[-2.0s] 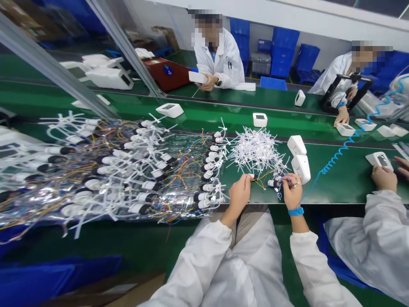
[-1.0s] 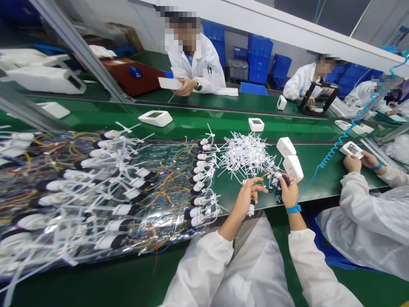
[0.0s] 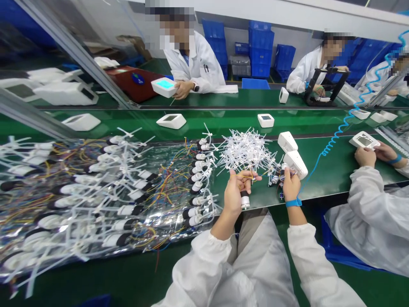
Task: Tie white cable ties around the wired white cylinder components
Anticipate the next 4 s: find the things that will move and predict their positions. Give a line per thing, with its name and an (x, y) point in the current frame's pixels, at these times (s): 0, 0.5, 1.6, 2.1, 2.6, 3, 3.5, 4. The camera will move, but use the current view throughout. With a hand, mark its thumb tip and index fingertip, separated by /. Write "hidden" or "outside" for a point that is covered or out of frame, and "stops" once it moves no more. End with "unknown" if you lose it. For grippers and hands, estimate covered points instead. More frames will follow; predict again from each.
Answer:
white cylinder component with wires and blue valve: (245, 200) (240, 205) (237, 207) (238, 208) (241, 211) (229, 213) (216, 231) (215, 255)
white and black cylinder component with yellow wires: (274, 178) (250, 180) (250, 181) (251, 181) (254, 178) (247, 181) stops
left hand: (230, 166)/(257, 177) (225, 179)/(247, 181) (225, 180)/(247, 182) (227, 175)/(249, 180) (238, 170)/(260, 177) (225, 168)/(249, 176) (217, 182)/(241, 187) (223, 206)/(247, 209)
right hand: (287, 168)/(282, 172) (284, 170)/(285, 169) (290, 177)/(293, 178) (289, 179)/(296, 174) (277, 186)/(295, 169) (283, 186)/(299, 173) (291, 189)/(300, 173) (273, 220)/(273, 201)

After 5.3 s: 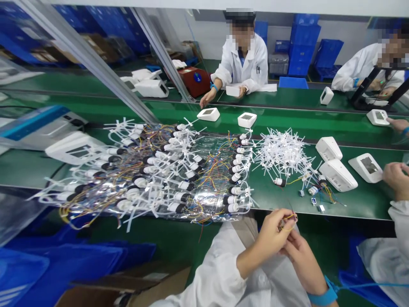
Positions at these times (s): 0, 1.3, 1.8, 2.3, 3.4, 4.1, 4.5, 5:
white cylinder component with wires and blue valve: (288, 223) (273, 254) (258, 244) (249, 243) (252, 240) (259, 240) (260, 238) (271, 230)
white cross-shaped cable tie: hidden hidden hidden hidden (269, 188) (269, 188) (269, 188) (286, 197)
left hand: (293, 222)/(296, 219) (274, 254)/(274, 246) (263, 255)/(265, 241) (254, 242)/(254, 237) (253, 235)/(254, 233) (259, 235)/(260, 232) (260, 230)/(260, 227) (270, 222)/(271, 219)

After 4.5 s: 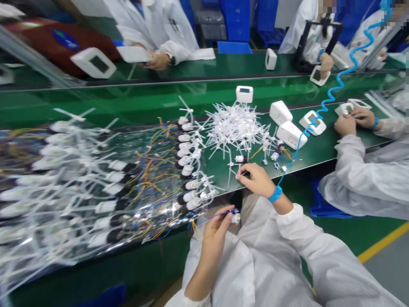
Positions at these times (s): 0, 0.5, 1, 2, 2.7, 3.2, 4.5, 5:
white cylinder component with wires and blue valve: (235, 218) (242, 207) (246, 183) (242, 183) (241, 184) (242, 185) (244, 190) (244, 191)
white cross-shaped cable tie: (231, 168) (250, 172) (262, 165) (267, 165) (266, 169) (263, 176) (265, 180) (268, 183)
left hand: (233, 212)/(234, 209) (238, 201)/(241, 197) (244, 177)/(247, 176) (245, 183)/(240, 174) (244, 187)/(237, 175) (246, 189)/(237, 177) (248, 194)/(243, 182) (250, 195)/(244, 183)
right hand: (238, 177)/(239, 177) (250, 175)/(251, 172) (261, 161)/(257, 163) (268, 162)/(272, 158) (258, 173)/(264, 174) (250, 182)/(256, 176) (250, 188)/(258, 182) (251, 189)/(255, 185)

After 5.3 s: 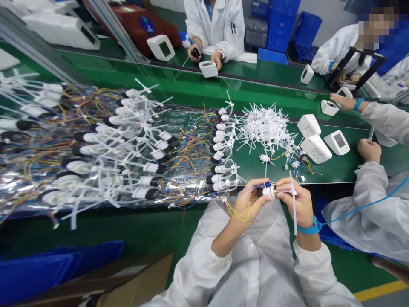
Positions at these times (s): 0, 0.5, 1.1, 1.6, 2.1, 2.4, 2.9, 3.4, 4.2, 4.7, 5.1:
white cylinder component with wires and blue valve: (268, 192) (267, 198) (265, 201) (261, 197) (265, 200) (265, 199) (251, 198) (254, 204) (257, 206) (260, 208) (260, 209)
white cross-shaped cable tie: (293, 193) (295, 200) (287, 192) (284, 187) (291, 200) (288, 199) (273, 197) (278, 197) (268, 205) (272, 209) (271, 210)
left hand: (273, 195)/(268, 182) (273, 205)/(269, 188) (267, 199)/(267, 190) (265, 197)/(263, 186) (272, 205)/(265, 193) (270, 203)/(265, 192) (252, 196)/(253, 192) (256, 203)/(257, 197) (261, 205)/(261, 202) (262, 207)/(266, 203) (263, 209)/(265, 207)
right hand: (276, 194)/(276, 191) (276, 200)/(276, 201) (275, 201)/(274, 197) (273, 198)/(268, 194) (274, 201)/(274, 204) (272, 200)/(274, 206) (284, 202)/(283, 179) (276, 200)/(276, 187) (265, 208)/(262, 211) (267, 209)/(264, 213) (265, 211)/(264, 215)

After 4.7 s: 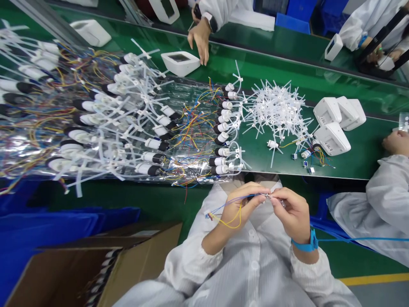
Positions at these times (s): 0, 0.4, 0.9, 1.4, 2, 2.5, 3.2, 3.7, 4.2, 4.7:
left hand: (266, 197)/(271, 194) (267, 199)/(269, 197) (271, 199)/(276, 197) (268, 195)/(273, 186) (263, 200)/(265, 198) (266, 205)/(268, 202) (267, 204)/(270, 200) (272, 204)/(273, 201) (270, 199)/(271, 194) (262, 198)/(264, 194)

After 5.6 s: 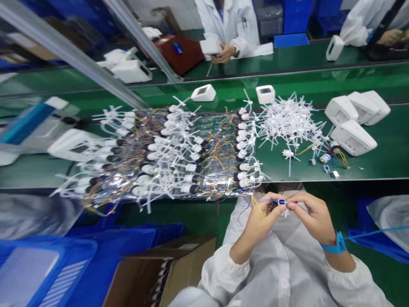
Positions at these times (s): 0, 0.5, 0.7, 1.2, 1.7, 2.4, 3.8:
white cylinder component with wires and blue valve: (281, 204) (282, 209) (282, 208) (281, 199) (274, 193) (276, 197) (289, 200)
white cross-shaped cable tie: (286, 212) (285, 217) (286, 216) (284, 205) (299, 192) (292, 195) (309, 187)
left hand: (286, 204)/(286, 201) (287, 212)/(290, 205) (288, 211)/(292, 204) (279, 199)/(283, 191) (273, 194)/(276, 183) (276, 192)/(280, 188) (286, 206)/(293, 189)
right hand: (290, 203)/(287, 205) (293, 213)/(290, 212) (293, 212)/(291, 211) (288, 200)/(287, 197) (310, 196)/(308, 179) (289, 197)/(284, 193) (294, 203)/(285, 188)

